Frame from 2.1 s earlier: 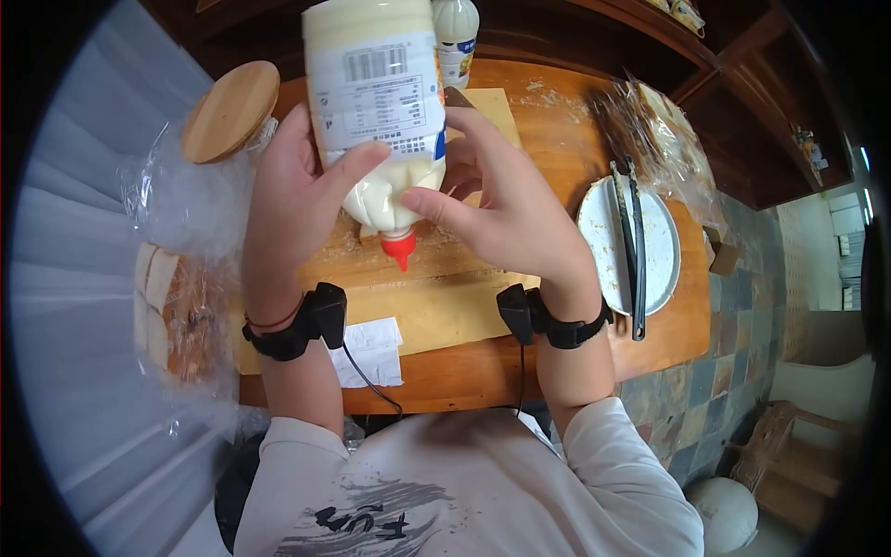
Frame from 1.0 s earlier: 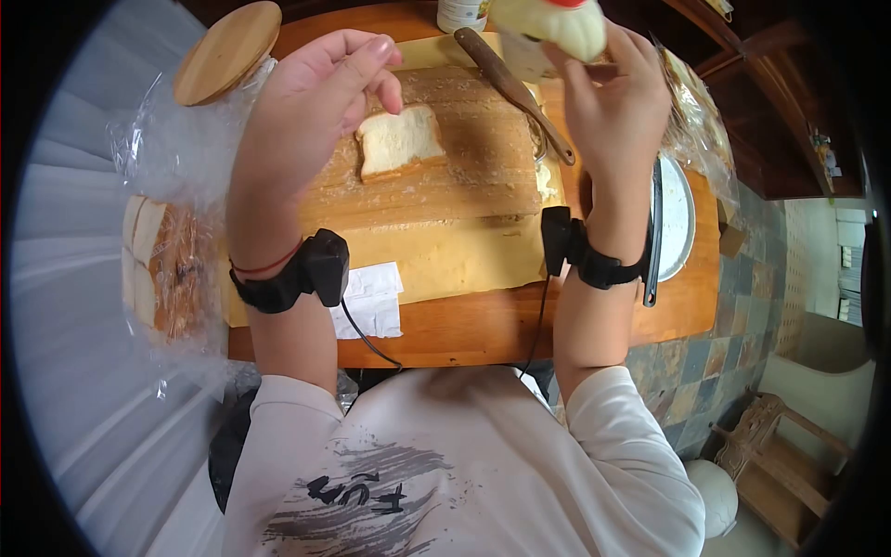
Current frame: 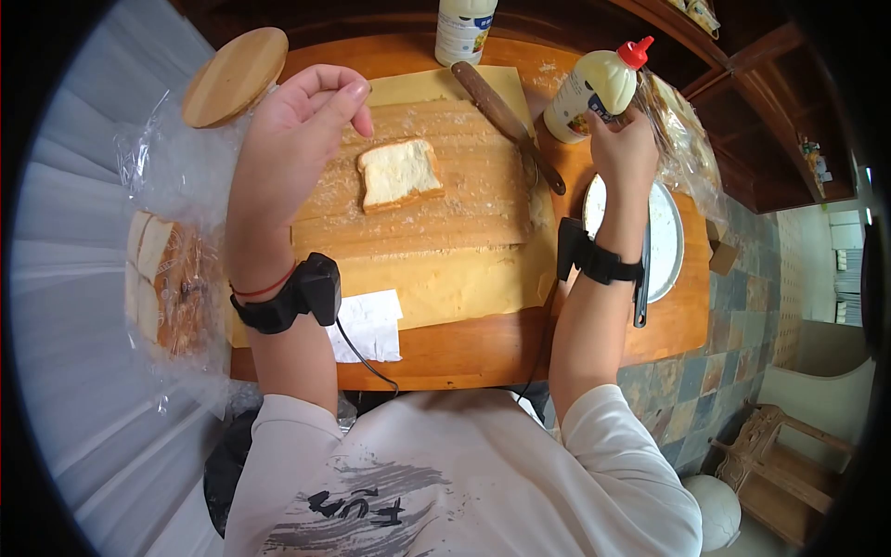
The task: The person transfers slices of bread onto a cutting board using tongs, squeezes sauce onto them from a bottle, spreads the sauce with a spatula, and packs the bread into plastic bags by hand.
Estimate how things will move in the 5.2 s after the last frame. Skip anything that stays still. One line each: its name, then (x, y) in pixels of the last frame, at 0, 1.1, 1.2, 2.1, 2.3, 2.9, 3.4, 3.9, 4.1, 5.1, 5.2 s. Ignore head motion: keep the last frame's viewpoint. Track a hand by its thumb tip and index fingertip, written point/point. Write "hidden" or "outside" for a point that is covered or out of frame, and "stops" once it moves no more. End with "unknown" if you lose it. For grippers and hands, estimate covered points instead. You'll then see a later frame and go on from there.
wooden spatula: (510, 123) (476, 173) (487, 170) (438, 165) (484, 154) (506, 172) (508, 180) (476, 160) (478, 154) (511, 172) (498, 172)
left hand: (358, 86)/(364, 89) (300, 71)/(316, 76) (298, 72)/(314, 76) (304, 73)/(317, 76) (300, 74)/(312, 76) (300, 73)/(314, 73) (295, 73)/(311, 71) (300, 74)/(318, 72) stops
right hand: (600, 109)/(616, 109) (551, 192)/(530, 165) (563, 191)/(543, 164) (516, 176)/(496, 151) (554, 177)/(534, 152) (578, 194)/(557, 167) (579, 198)/(557, 173) (545, 173)/(525, 152) (545, 170)/(525, 148) (581, 191)/(562, 167) (569, 189)/(549, 165)

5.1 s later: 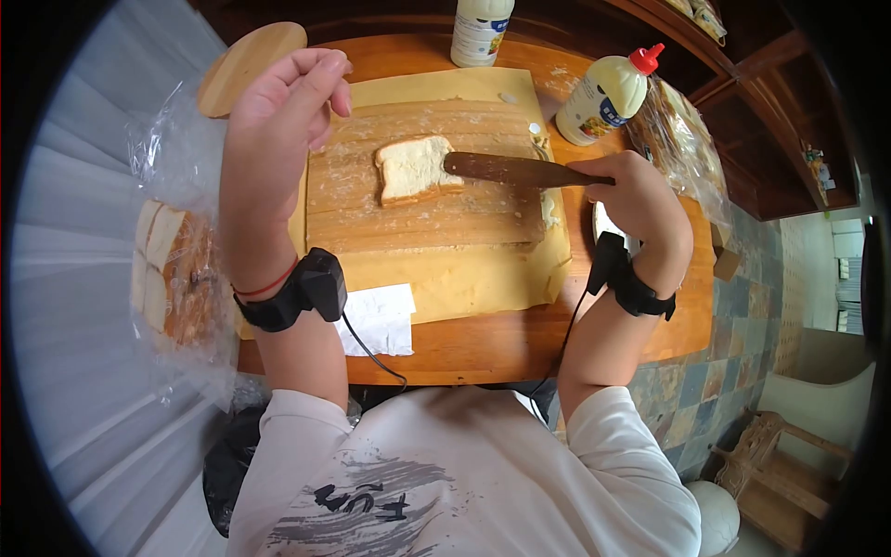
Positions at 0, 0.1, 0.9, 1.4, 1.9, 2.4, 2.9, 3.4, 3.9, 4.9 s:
wooden spatula: (526, 171) (515, 170) (508, 136) (503, 137) (511, 141) stops
black tongs: (650, 204) (650, 204) (650, 204) (650, 204) (658, 238) (667, 237) (559, 262) (522, 232) (497, 205) (398, 167)
slice of white bread: (418, 170) (418, 170) (418, 170) (418, 170) (418, 170) (418, 170) (418, 170) (418, 170) (418, 170) (342, 123)
left hand: (333, 62)/(347, 65) (338, 60)/(352, 66) (343, 60)/(358, 71) (342, 61)/(360, 70) (327, 55)/(354, 67) (332, 72)/(358, 80) (322, 68)/(350, 77) (322, 64)/(351, 78) (320, 63)/(352, 75) (226, 74)/(262, 77)
right hand: (593, 192)/(574, 168) (582, 189)/(563, 166) (566, 168)/(555, 143) (558, 174)/(561, 152) (644, 270)/(663, 261) (665, 285)/(670, 284) (604, 316)/(606, 291) (573, 285)/(571, 257) (529, 225)/(538, 236) (452, 189)/(459, 205)

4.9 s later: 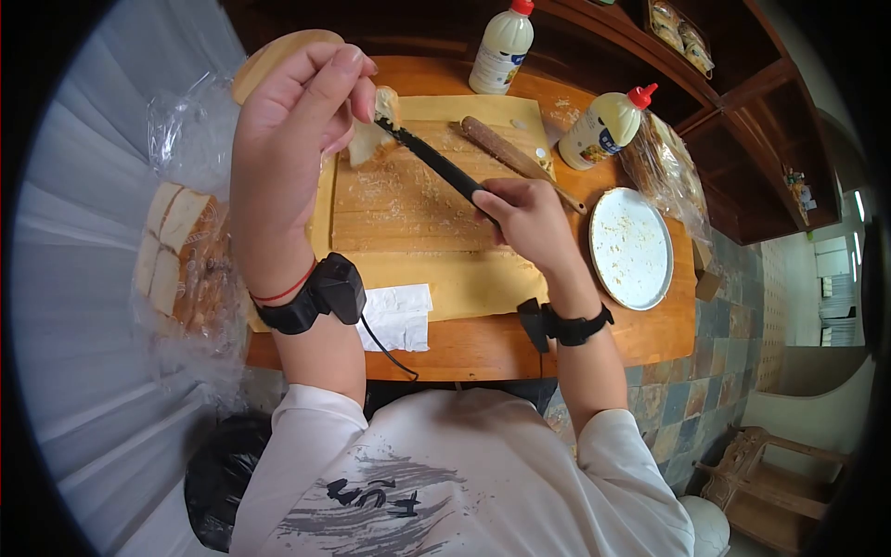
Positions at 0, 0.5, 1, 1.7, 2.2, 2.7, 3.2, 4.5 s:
black tongs: (445, 170) (465, 182) (481, 165) (640, 214) (699, 283) (693, 260) (691, 272) (700, 248)
slice of white bread: (374, 131) (393, 143) stops
left hand: (346, 54)/(371, 67) (349, 56)/(373, 68) (346, 55)/(371, 68) (450, 77)/(461, 93) (655, 158)/(646, 164) (706, 244)/(694, 223) (696, 201)/(691, 200) (706, 195)/(701, 193)
right hand: (479, 197)/(482, 212) (496, 209)/(507, 208) (519, 185)/(535, 181) (664, 269)/(659, 269) (702, 321)/(700, 324) (700, 296)/(694, 298) (697, 294)/(686, 295) (710, 242)/(702, 243)

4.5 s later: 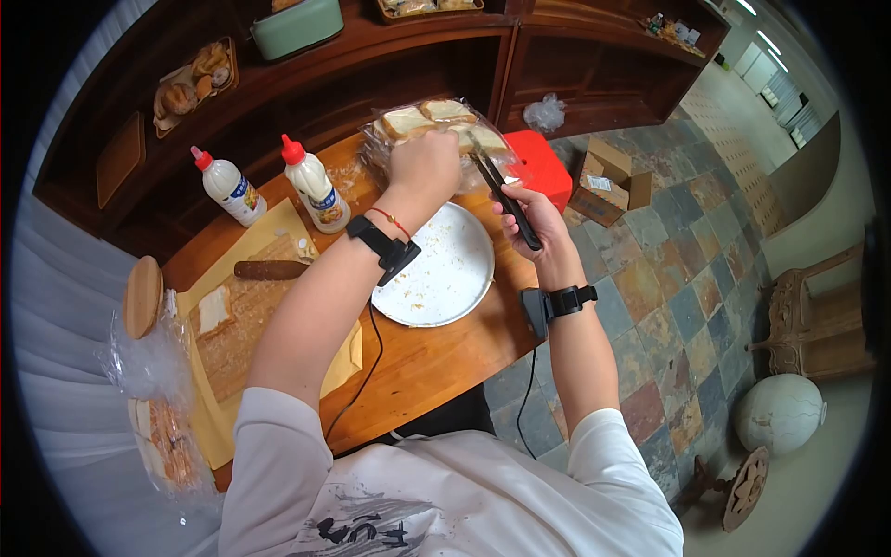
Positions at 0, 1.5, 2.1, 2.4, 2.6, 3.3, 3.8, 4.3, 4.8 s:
black tongs: (505, 198) (559, 291) (280, 389) (245, 396) (252, 398) (245, 395) (246, 399) (234, 369) (208, 371)
slice of white bread: (482, 139) (487, 194) (195, 375) (169, 381) (177, 380) (155, 396) (175, 390) (183, 386) (178, 379)
left hand: (446, 152)/(446, 152) (351, 265)/(352, 268) (119, 337)/(126, 331) (107, 347)/(113, 341) (104, 352)/(109, 348) (103, 350)/(110, 350) (106, 347)/(113, 345) stops
right hand: (506, 185)/(497, 195) (584, 303)/(560, 297) (309, 400)/(309, 403) (264, 407)/(268, 413) (268, 408)/(275, 412) (256, 380)/(255, 406) (250, 402)/(262, 410) (254, 378)/(273, 376) (226, 379)/(245, 374)

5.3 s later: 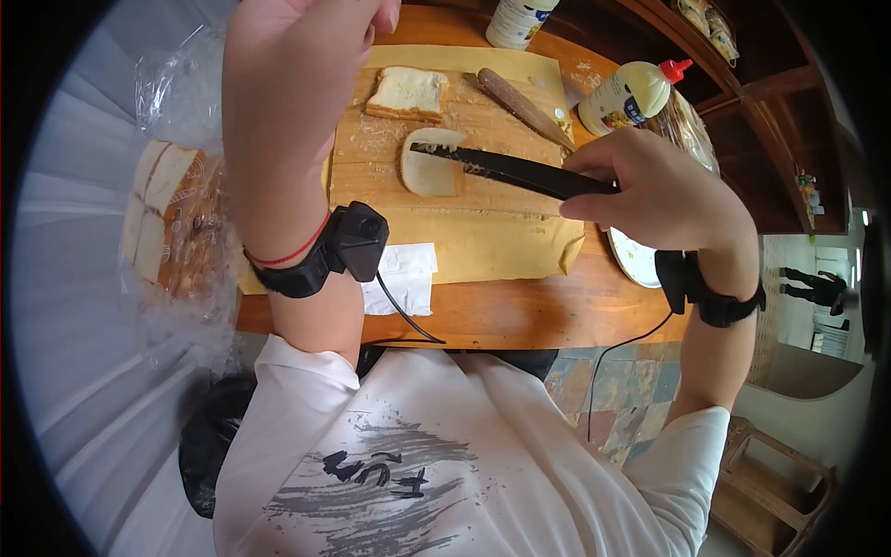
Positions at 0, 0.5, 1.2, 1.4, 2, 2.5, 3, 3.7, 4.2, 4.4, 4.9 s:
sauce squeeze bottle with red cap: (625, 97) (625, 97) (625, 97) (625, 97) (625, 97) (641, 73) (588, 98) (560, 66) (548, 66) (555, 68) (565, 65)
black tongs: (529, 174) (582, 158) (592, 143) (632, 164) (653, 211) stops
slice of white bread: (433, 162) (500, 122) (508, 134) stops
left hand: outside outside outside outside outside/(459, 6) (505, 27)/(492, 22) (553, 110)/(572, 45) (552, 106)/(540, 58) (532, 95)/(521, 54) (540, 97)/(526, 56) (552, 99)/(532, 62)
right hand: (577, 205)/(586, 188) (646, 199)/(634, 172) (644, 199)/(649, 182) (659, 222)/(667, 211) (656, 192)/(672, 186) (656, 61)/(659, 66) (600, 69)/(561, 64) (533, 105)/(545, 79) (520, 102)/(531, 80) (530, 104)/(543, 84) (539, 102)/(549, 79)

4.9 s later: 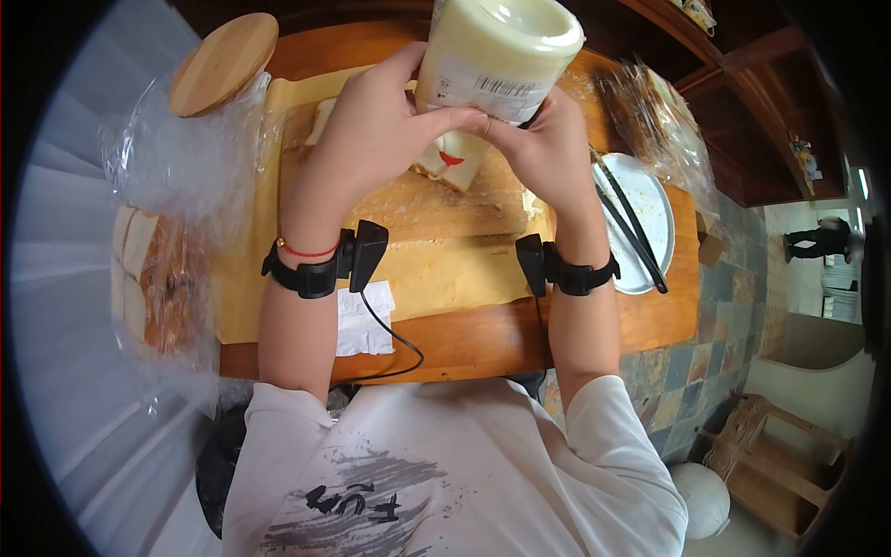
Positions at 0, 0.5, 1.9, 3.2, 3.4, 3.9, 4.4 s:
sauce squeeze bottle with red cap: (490, 67) (586, 73) (608, 78) stops
wooden spatula: (493, 132) (493, 132) (493, 132) (499, 166) (464, 175) (472, 182) (476, 188)
left hand: (476, 113)/(453, 72) (461, 89)/(453, 76) (420, 61)/(420, 63) (371, 131)/(375, 141) (369, 131)/(374, 143) (366, 134)/(372, 146) (367, 139)/(370, 150)
right hand: (464, 118)/(476, 87) (609, 69)/(591, 76) (561, 110)/(550, 107) (560, 210)/(536, 176) (532, 210)/(508, 180) (539, 215)/(516, 188) (544, 218)/(522, 193)

